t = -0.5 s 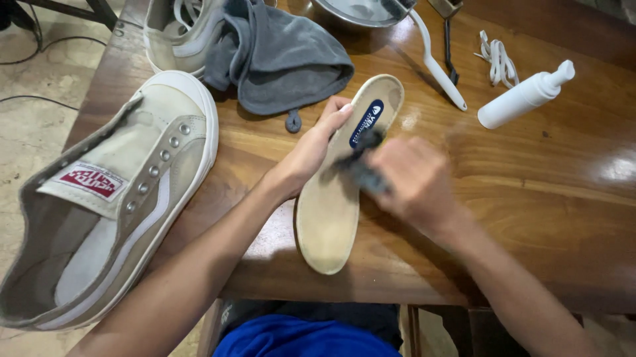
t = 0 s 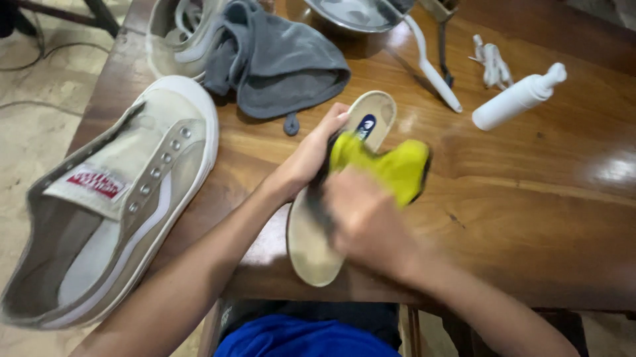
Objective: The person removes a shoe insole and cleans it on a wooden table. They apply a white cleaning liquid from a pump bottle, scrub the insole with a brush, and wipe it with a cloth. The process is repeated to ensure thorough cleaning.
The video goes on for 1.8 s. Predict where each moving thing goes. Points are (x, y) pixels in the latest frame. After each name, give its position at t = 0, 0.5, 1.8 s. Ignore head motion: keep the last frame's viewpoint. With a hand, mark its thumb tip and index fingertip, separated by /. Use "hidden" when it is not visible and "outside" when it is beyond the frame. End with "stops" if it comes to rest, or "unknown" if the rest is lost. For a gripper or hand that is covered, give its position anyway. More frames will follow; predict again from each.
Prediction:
yellow and gray cloth: (378, 171) (490, 158) (378, 136)
left hand: (348, 114)/(348, 129) (348, 109)/(360, 122) (340, 101)/(362, 106)
right hand: (331, 202)/(329, 202) (520, 145)/(524, 140) (343, 154)/(342, 156)

